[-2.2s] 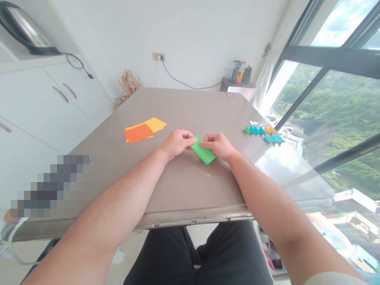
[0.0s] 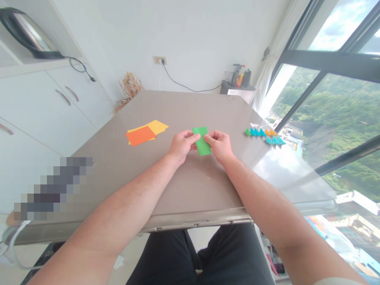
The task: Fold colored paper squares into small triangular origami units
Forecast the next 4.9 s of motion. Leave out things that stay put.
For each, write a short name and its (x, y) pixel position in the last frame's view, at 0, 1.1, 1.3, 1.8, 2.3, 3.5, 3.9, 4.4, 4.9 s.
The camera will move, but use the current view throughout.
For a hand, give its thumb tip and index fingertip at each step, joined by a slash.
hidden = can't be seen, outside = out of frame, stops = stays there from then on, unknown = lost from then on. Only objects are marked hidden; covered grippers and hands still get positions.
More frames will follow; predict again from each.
green paper sheet: (201, 141) (201, 153) (200, 154) (202, 149) (202, 147) (201, 140) (201, 141) (202, 147) (202, 145)
left hand: (202, 134)/(198, 137) (204, 147)/(198, 151) (204, 146)/(198, 150) (203, 142)/(200, 146) (199, 141)/(198, 144) (192, 139)/(191, 141) (192, 140)/(191, 142) (197, 145)/(197, 147) (198, 140)/(197, 141)
right hand: (204, 136)/(208, 141) (204, 139)/(208, 143) (201, 142)/(205, 144) (205, 138)/(207, 141) (206, 136)/(209, 140) (220, 135)/(222, 128) (216, 132)/(220, 126) (202, 141)/(203, 140) (203, 138)/(204, 140)

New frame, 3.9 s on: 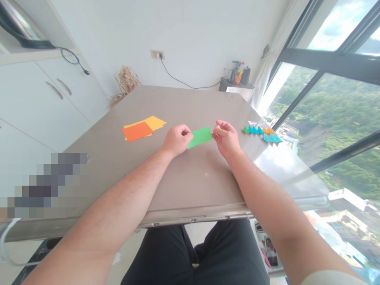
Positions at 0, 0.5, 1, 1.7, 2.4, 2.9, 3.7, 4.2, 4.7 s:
left hand: (190, 137)/(190, 138) (196, 142)/(195, 143) (196, 137)/(195, 138) (193, 134)/(192, 135) (197, 137)/(197, 138) (196, 135)/(195, 138) (194, 135)/(192, 138) (193, 134)/(192, 137) (194, 138)/(193, 140)
right hand: (215, 128)/(218, 123) (200, 138)/(201, 137) (202, 135)/(202, 137) (203, 134)/(203, 135) (200, 137)/(200, 139) (200, 137)/(199, 139) (203, 134)/(203, 138) (205, 133)/(206, 138) (203, 134)/(202, 139)

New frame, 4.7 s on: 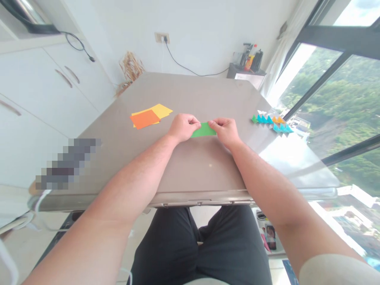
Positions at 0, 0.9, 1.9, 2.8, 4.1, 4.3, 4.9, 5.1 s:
green paper sheet: (204, 130) (200, 134) stops
right hand: (209, 122)/(209, 127) (206, 127)/(203, 125) (203, 130)/(206, 128) (204, 130)/(206, 129) (202, 132)/(204, 126) stops

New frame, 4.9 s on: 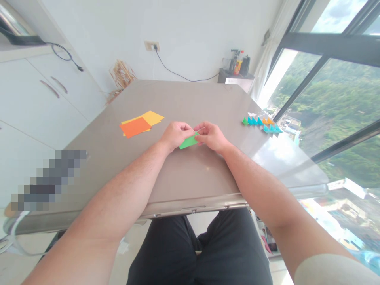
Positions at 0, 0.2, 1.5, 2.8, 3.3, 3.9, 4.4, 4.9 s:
right hand: (196, 139)/(195, 132) (195, 139)/(195, 132) (194, 136)/(199, 139) (199, 137)/(200, 139) (198, 138)/(200, 142) (196, 133)/(202, 140) (200, 129)/(204, 135) (196, 136)/(200, 138)

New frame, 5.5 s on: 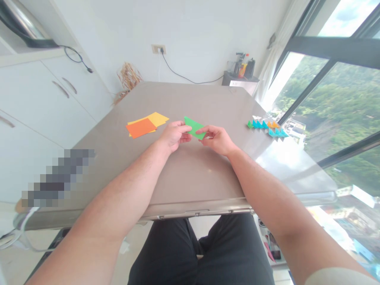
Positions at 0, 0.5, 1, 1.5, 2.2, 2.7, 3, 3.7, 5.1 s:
left hand: (193, 128)/(190, 127) (199, 132)/(197, 131) (204, 132)/(202, 130) (205, 131)/(204, 130) (208, 135)/(206, 134) (206, 135)/(206, 135) (206, 134)/(207, 134) (206, 134)/(207, 133) (205, 133)/(203, 132)
right hand: (204, 142)/(197, 134) (200, 138)/(200, 136) (202, 131)/(207, 124) (204, 131)/(207, 121) (206, 131)/(207, 121) (205, 131)/(207, 120) (205, 130)/(207, 121) (204, 128)/(207, 121) (205, 125)/(209, 131)

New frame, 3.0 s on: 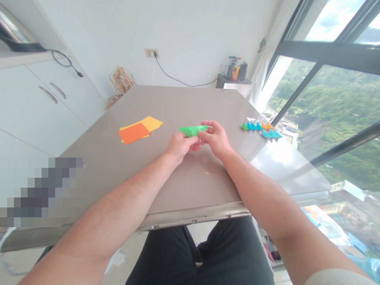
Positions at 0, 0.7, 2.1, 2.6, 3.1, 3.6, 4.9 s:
left hand: (201, 138)/(202, 138) (201, 139)/(202, 137) (199, 137)/(198, 137) (200, 137)/(199, 136) (201, 137)/(200, 138) (195, 131)/(192, 135) (195, 132)/(193, 132)
right hand: (199, 134)/(202, 125) (199, 132)/(202, 125) (199, 130)/(204, 135) (202, 125)/(208, 133) (199, 133)/(206, 138) (199, 131)/(204, 137) (204, 130)/(205, 137)

